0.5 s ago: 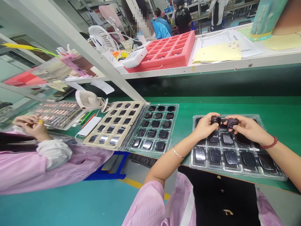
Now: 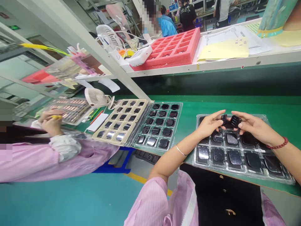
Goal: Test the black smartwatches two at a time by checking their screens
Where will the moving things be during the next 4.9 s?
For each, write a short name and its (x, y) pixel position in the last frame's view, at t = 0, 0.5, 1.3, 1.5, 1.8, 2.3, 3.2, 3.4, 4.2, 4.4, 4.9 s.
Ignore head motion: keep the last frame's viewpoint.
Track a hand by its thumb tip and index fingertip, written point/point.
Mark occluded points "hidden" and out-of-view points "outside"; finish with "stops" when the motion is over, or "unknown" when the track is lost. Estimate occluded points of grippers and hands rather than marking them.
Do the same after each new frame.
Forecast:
black smartwatch: (224, 119) (226, 121) (225, 121) (225, 121) (221, 121) (216, 118) hidden hidden hidden hidden hidden
black smartwatch: hidden hidden hidden hidden hidden hidden (224, 116) (224, 118) (228, 120) (227, 122) (225, 122)
black smartwatch: (260, 123) (260, 123) (260, 123) (260, 123) (260, 123) (260, 123) (238, 119) (242, 118) (242, 120) (243, 122) (244, 123)
left hand: (226, 121)/(227, 110) (228, 125)/(227, 114) (228, 126)/(227, 117) (225, 123)/(227, 115) (225, 125)/(227, 116) (219, 118)/(218, 118) (228, 117)/(231, 108) (227, 121)/(228, 110) (226, 125)/(233, 114) (228, 123)/(232, 118) (228, 123)/(230, 119)
right hand: (236, 123)/(231, 113) (234, 125)/(230, 118) (233, 127)/(228, 119) (234, 125)/(229, 116) (234, 127)/(229, 120) (231, 119)/(229, 118) (241, 118)/(235, 113) (244, 120)/(237, 111) (241, 123)/(236, 114) (242, 122)/(237, 117) (238, 124)/(236, 120)

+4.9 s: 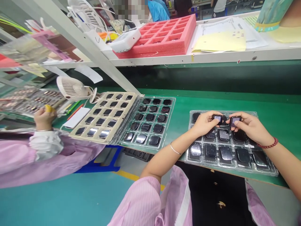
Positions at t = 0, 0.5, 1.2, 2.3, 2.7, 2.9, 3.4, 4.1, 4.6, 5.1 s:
left hand: (221, 121)/(223, 117) (220, 122)/(223, 118) (221, 123)/(224, 119) (220, 125)/(222, 114) (222, 123)/(223, 113) (218, 116)/(222, 116) (219, 121)/(223, 117) (219, 121)/(223, 118) (219, 125)/(222, 116) (217, 126)/(222, 117)
right hand: (231, 122)/(229, 118) (231, 121)/(227, 119) (230, 122)/(227, 120) (229, 128)/(225, 117) (229, 125)/(227, 116) (236, 117)/(228, 119) (231, 122)/(226, 119) (230, 123)/(226, 121) (231, 125)/(226, 117) (231, 126)/(225, 118)

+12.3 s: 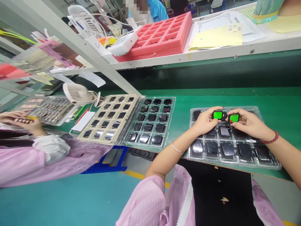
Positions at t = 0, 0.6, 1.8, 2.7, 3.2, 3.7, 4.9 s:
black smartwatch: (218, 115) (217, 115) (211, 104) (220, 116) (219, 115) (219, 116) (218, 118)
black smartwatch: (234, 118) (233, 118) (244, 106) (235, 118) stops
left hand: (218, 121)/(223, 109) (221, 119)/(222, 109) (206, 100)/(219, 108) (220, 120)/(224, 112) (221, 121)/(225, 111) (220, 123)/(225, 113) (222, 119)/(224, 114)
right hand: (229, 124)/(227, 116) (230, 124)/(226, 116) (249, 101)/(233, 111) (230, 123)/(228, 116) (229, 123)/(228, 116) (230, 123)/(228, 116) (231, 121)/(227, 116)

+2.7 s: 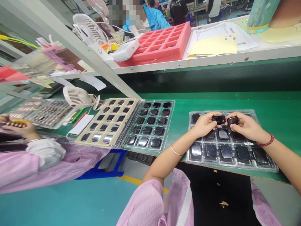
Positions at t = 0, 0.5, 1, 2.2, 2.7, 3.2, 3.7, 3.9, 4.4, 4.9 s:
black smartwatch: (218, 119) (217, 118) (217, 119) (216, 121) (217, 119) (217, 118) (245, 187) outside (212, 177) (203, 173)
black smartwatch: (233, 121) (232, 120) (232, 121) (232, 122) (233, 121) (233, 122) (235, 118) (246, 116) hidden (242, 224)
right hand: (228, 126)/(226, 119) (227, 126)/(226, 119) (227, 126)/(226, 119) (228, 124)/(225, 119) (228, 127)/(226, 121) (229, 127)/(225, 119) (235, 115)/(229, 112) (252, 108)/(241, 107) unknown

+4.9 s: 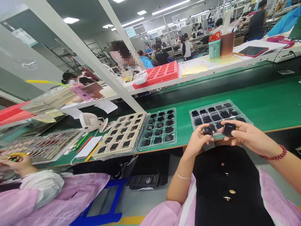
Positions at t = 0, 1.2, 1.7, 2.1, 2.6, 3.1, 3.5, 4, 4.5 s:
black smartwatch: (207, 131) hidden (222, 112) (221, 108) (220, 104) (213, 100) (212, 97) (212, 102) (209, 103)
black smartwatch: (229, 130) hidden (238, 105) (232, 102) (231, 102) (231, 102) (218, 97) (218, 103) (218, 101)

